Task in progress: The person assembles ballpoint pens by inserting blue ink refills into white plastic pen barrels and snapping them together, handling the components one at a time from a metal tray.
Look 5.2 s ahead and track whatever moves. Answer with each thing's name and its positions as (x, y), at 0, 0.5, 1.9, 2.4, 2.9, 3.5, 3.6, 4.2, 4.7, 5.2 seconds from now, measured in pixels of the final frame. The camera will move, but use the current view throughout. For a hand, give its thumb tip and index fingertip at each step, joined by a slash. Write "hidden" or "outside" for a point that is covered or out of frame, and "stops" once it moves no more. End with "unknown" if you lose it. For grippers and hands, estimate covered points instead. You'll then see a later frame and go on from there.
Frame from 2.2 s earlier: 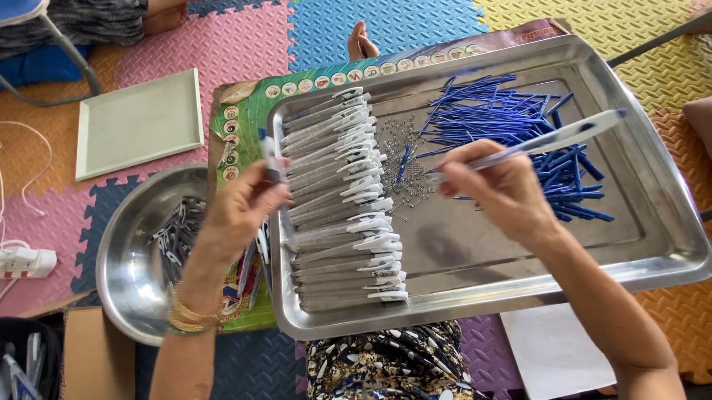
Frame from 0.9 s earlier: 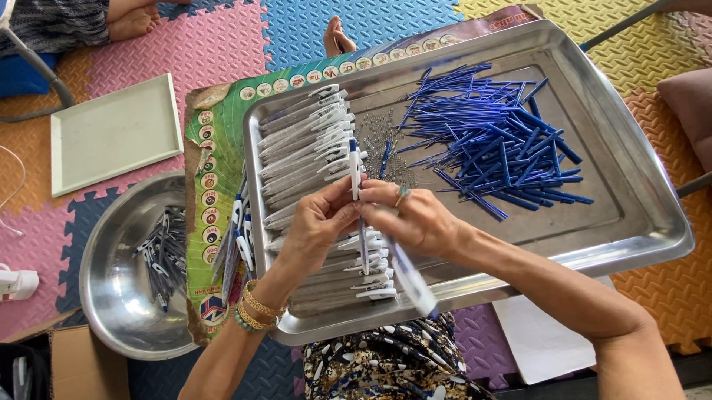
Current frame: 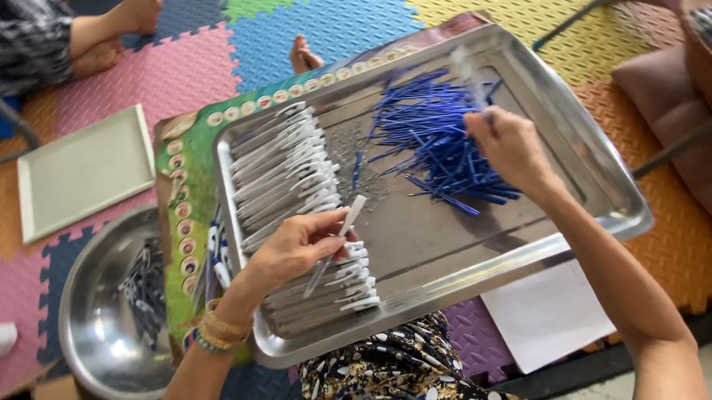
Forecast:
white and blue ballpoint pen: (475, 94) (378, 149) (416, 123) (486, 77) (441, 131) (370, 182) (366, 186) (372, 191) (349, 283) (345, 160)
white and clear pen barrel: (335, 246) (333, 197) (304, 194) hidden hidden hidden hidden hidden hidden hidden
white and clear pen barrel: hidden hidden hidden (213, 272) (204, 265) (296, 252) (298, 249) (307, 242) (306, 234) (326, 252)
left hand: (343, 240)/(356, 207) (355, 201)/(367, 199) (351, 188)/(355, 185) (209, 267)/(198, 256) (203, 267)/(201, 259) (298, 250)/(302, 210) (301, 244)/(308, 205) (315, 243)/(315, 209) (311, 232)/(311, 201) (333, 246)/(345, 215)
right hand: (468, 121)/(478, 139) (382, 170)/(368, 186) (420, 142)/(429, 144) (478, 79)/(457, 114) (400, 171)/(401, 185) (318, 225)/(316, 210) (314, 226)/(313, 212) (319, 225)/(318, 214) (314, 245)/(313, 247) (338, 191)/(331, 193)

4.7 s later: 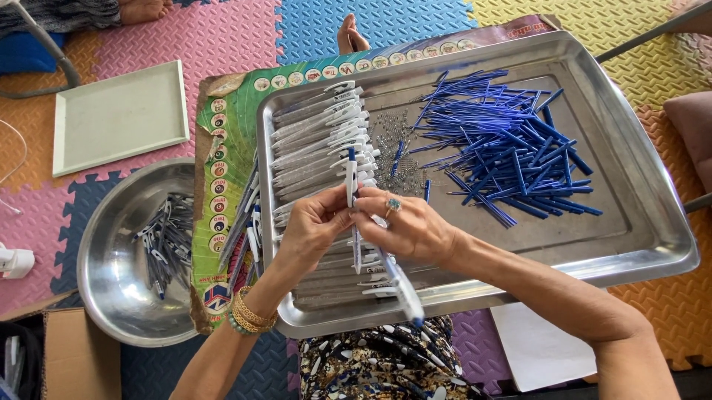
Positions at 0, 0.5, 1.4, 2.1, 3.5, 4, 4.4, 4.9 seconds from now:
white and blue ballpoint pen: (392, 267) (411, 142) (451, 133) (466, 137) (510, 102) (504, 139) (451, 160) (449, 166)
white and clear pen barrel: (354, 211) (372, 232) (373, 212) (327, 213) hidden hidden hidden hidden
white and clear pen barrel: hidden hidden hidden hidden (242, 196) (231, 145) (337, 190) (363, 200)
left hand: (360, 209)/(363, 179) (380, 228)/(395, 199) (378, 210)/(397, 186) (336, 219)/(349, 210) (247, 192)/(241, 183) (244, 176)/(235, 156) (343, 211)/(349, 177) (364, 208)/(372, 166)
right hand: (362, 223)/(360, 225) (398, 172)/(388, 173) (435, 158)/(427, 159) (457, 145)/(450, 150) (490, 109)/(477, 132) (441, 159)/(438, 159) (395, 181)/(392, 171) (394, 180)/(395, 169)

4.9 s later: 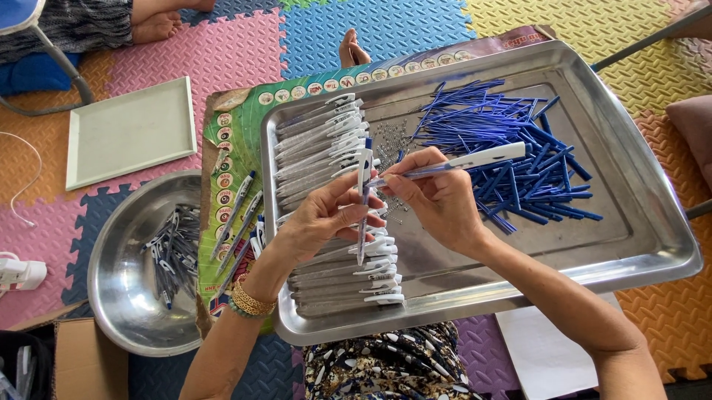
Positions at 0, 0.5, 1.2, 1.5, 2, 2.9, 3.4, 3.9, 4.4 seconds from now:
white and blue ballpoint pen: (447, 167) (441, 172) (419, 148) (510, 70) (461, 128) (468, 113) (523, 70) (521, 89) (458, 156)
white and clear pen barrel: (364, 202) (367, 202) (375, 223) (377, 230) (371, 214) (323, 195) (333, 174) hidden hidden
white and clear pen barrel: (234, 214) (234, 214) (234, 214) (234, 214) (234, 214) (234, 214) (234, 214) (225, 215) (314, 211)
left hand: (365, 210)/(373, 169) (373, 207)/(375, 175) (385, 223)/(394, 194) (385, 233)/(397, 202) (376, 218)/(392, 190) (346, 200)/(342, 176) (384, 173)/(383, 162) (230, 211)/(228, 200) (317, 203)/(324, 186)
right hand: (393, 182)/(394, 171) (387, 183)/(391, 177) (396, 165)/(392, 167) (486, 91)/(478, 114) (447, 145)/(432, 146) (452, 133)/(440, 139) (500, 86)/(489, 95) (515, 88)/(491, 124) (386, 192)/(386, 176)

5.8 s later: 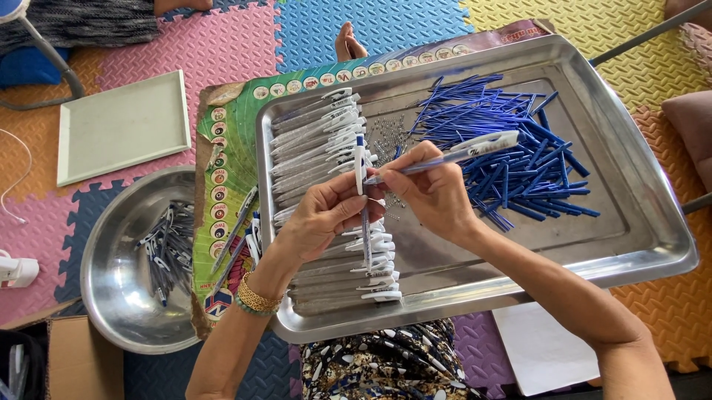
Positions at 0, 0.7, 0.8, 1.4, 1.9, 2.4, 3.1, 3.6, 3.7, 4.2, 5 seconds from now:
white and blue ballpoint pen: (443, 160) (438, 173) (426, 214) (415, 235) (437, 136) (420, 131) (557, 107) (560, 112) (560, 116) (483, 169) (475, 110)
white and clear pen barrel: (364, 202) (364, 203) (364, 202) (366, 197) (379, 223) (383, 214) (345, 208) (339, 163) (337, 161) hidden hidden
white and clear pen barrel: (234, 231) (234, 231) (234, 231) (234, 231) (234, 231) (234, 231) (234, 231) (234, 231) (234, 231) (234, 231) (212, 201)
left hand: (365, 198)/(376, 171) (365, 202)/(373, 174) (367, 201)/(371, 168) (369, 194)/(371, 161) (384, 220)/(400, 189) (384, 218)/(400, 187) (347, 205)/(365, 192) (357, 177)/(362, 179) (352, 177)/(356, 177) (324, 219)/(328, 200) (211, 224)/(206, 213)
right hand: (388, 176)/(390, 167) (377, 187)/(383, 178) (371, 198)/(376, 193) (375, 204)/(374, 204) (404, 160)/(392, 166) (407, 158)/(415, 168) (532, 113)/(532, 148) (537, 117)/(535, 148) (538, 118)/(537, 151) (483, 169)/(486, 158) (482, 117)/(479, 107)

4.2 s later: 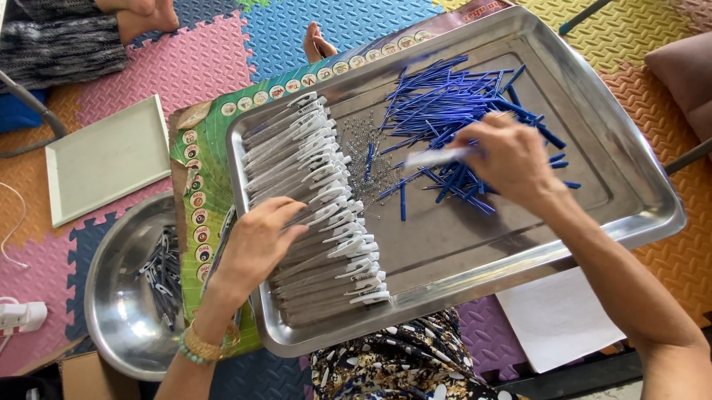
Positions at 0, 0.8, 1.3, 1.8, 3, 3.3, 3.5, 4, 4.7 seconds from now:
white and blue ballpoint pen: (456, 153) (443, 95) (469, 113) (421, 145) (383, 230) (403, 105) (379, 103) (520, 30) (501, 48)
white and clear pen barrel: (221, 242) (191, 224) (302, 202) (330, 198) (339, 196) (342, 208) (344, 205) (309, 207) (302, 183)
blue ink refill with plunger: hidden hidden hidden hidden hidden hidden (369, 147) (467, 86) (437, 133)
left hand: (304, 226)/(306, 207) (195, 247)/(189, 236) (311, 210)/(312, 181) (337, 206)/(345, 177) (351, 192)/(352, 166) (352, 206)/(360, 180) (354, 209)/(359, 179) (333, 210)/(339, 189) (320, 179)/(323, 169)
right hand: (457, 153)/(457, 142) (451, 101)/(447, 91) (410, 126)/(397, 150) (361, 176)/(364, 168) (350, 202)/(349, 199) (365, 142)/(356, 145) (369, 135)/(370, 151) (498, 41)/(497, 58) (476, 69)/(477, 93)

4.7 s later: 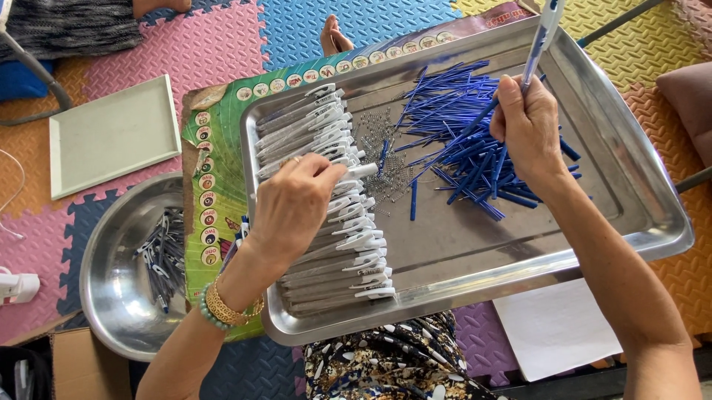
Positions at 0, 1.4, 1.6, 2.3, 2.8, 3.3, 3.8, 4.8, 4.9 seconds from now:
white and blue ballpoint pen: (533, 61) (536, 108) (537, 101) (444, 151) (432, 155) (429, 162) (461, 158) (418, 186) (421, 189)
white and clear pen barrel: (233, 251) (230, 249) (227, 238) (332, 193) (346, 194) (348, 192) (352, 203) (362, 220) (361, 224)
left hand: (337, 177)/(340, 167) (237, 256)/(232, 224) (224, 248)/(226, 233) (342, 200)/(344, 169) (358, 204)/(356, 166) (363, 196)/(358, 161) (365, 203)/(367, 175) (370, 223)/(389, 199) (370, 227)/(389, 201)
right hand: (505, 80)/(503, 104) (518, 124)/(502, 133) (520, 123)/(502, 142) (370, 181)/(372, 169) (361, 180)/(365, 169) (359, 178)/(364, 168) (387, 162)/(388, 167) (403, 173)/(415, 184) (397, 179)/(410, 189)

